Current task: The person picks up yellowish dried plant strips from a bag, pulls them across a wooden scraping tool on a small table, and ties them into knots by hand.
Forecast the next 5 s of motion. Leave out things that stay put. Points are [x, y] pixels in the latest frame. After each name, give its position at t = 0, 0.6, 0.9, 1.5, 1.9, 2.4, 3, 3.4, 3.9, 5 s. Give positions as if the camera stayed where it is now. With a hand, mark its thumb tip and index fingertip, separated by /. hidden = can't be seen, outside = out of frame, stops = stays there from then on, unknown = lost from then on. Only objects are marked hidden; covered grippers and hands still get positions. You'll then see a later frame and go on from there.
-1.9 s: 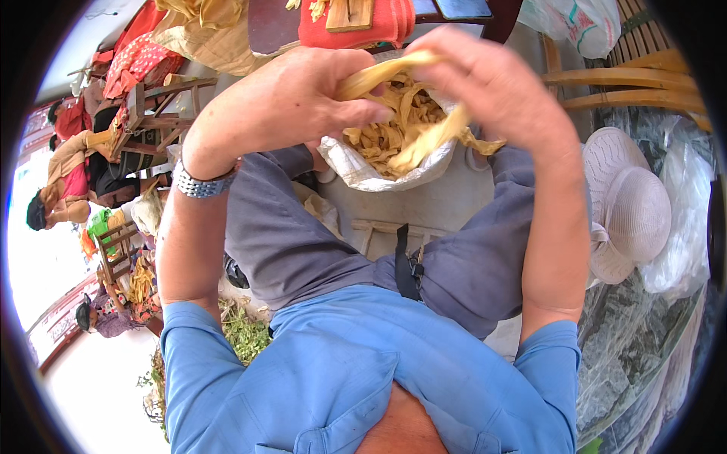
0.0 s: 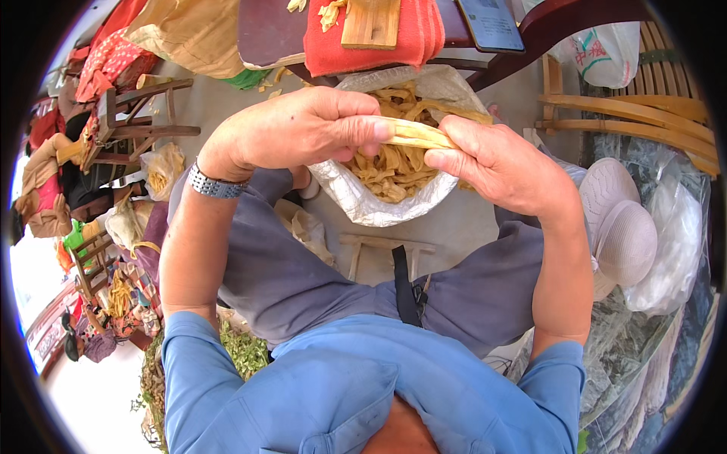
long yellowish dried plant strip: [416, 135] [381, 65] [415, 62] [368, 71] [383, 67] [367, 93] [376, 107] [381, 101] [355, 144] [373, 54]
left hand: [392, 125]/[371, 154] [323, 65]/[344, 64] [372, 93]/[383, 83] [357, 68]/[381, 75] [372, 78]/[383, 67] [356, 69]/[360, 68] [369, 93]/[385, 82] [375, 123]/[393, 107] [320, 129]/[334, 168] [354, 64]/[349, 76]
right hand: [431, 157]/[459, 156] [443, 67]/[438, 110] [420, 50]/[379, 49] [373, 86]/[383, 58] [387, 78]/[391, 83] [361, 130]/[393, 95] [363, 139]/[398, 111] [393, 116]/[397, 134] [396, 145]/[393, 133] [399, 58]/[403, 45]

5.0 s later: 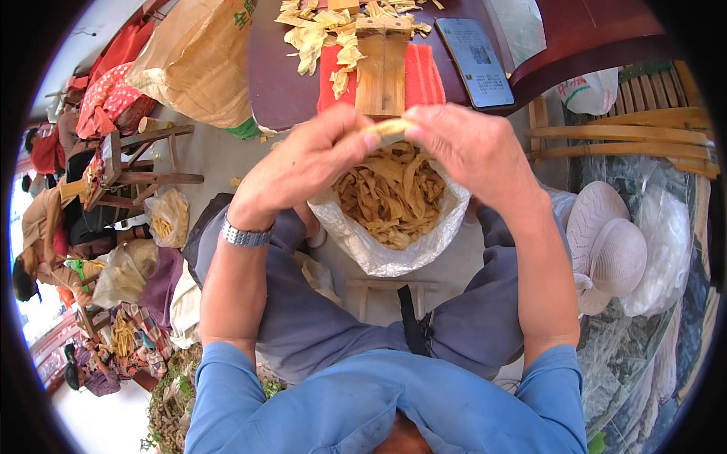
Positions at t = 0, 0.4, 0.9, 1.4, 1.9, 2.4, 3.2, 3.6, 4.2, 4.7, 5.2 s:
long yellowish dried plant strip: [391, 129] [389, 61] [445, 109] [449, 101] [402, 140] [391, 154] [378, 177] [417, 142] [404, 190] [391, 201] [409, 199]
short knotted yellowish plant strip: hidden hidden [370, 101] [365, 110] [358, 103] [365, 115] [349, 136] [360, 111] hidden hidden hidden
left hand: [374, 139]/[367, 148] [367, 60]/[364, 59] [358, 87]/[368, 83] [345, 90]/[385, 83] [339, 80]/[366, 66] [338, 91]/[382, 93] [332, 91]/[369, 102] [360, 120]/[375, 94] [382, 154]/[413, 198] [371, 145]/[410, 146] [416, 157]/[421, 169]
right hand: [415, 135]/[417, 121] [421, 75]/[425, 68] [429, 90]/[425, 100] [415, 96]/[400, 120] [384, 133]/[395, 97] [374, 154]/[392, 145] [345, 182]/[360, 185] [393, 135]/[382, 174] [396, 201]/[384, 136] [400, 227]/[378, 207] [384, 264]/[376, 257]

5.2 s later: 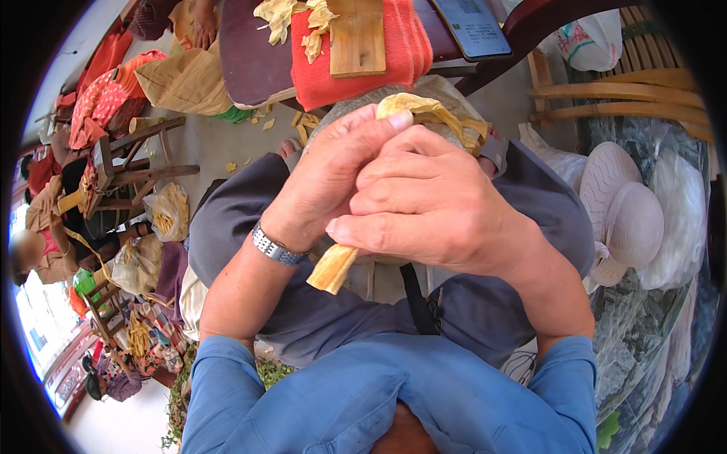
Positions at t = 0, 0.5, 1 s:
long yellowish dried plant strip: [392, 159] [364, 192] [388, 142]
left hand: [398, 111]/[406, 125] [407, 167]/[430, 157] [356, 152]/[379, 130]
right hand: [368, 236]/[357, 228] [364, 219]/[353, 188] [402, 115]/[401, 148]

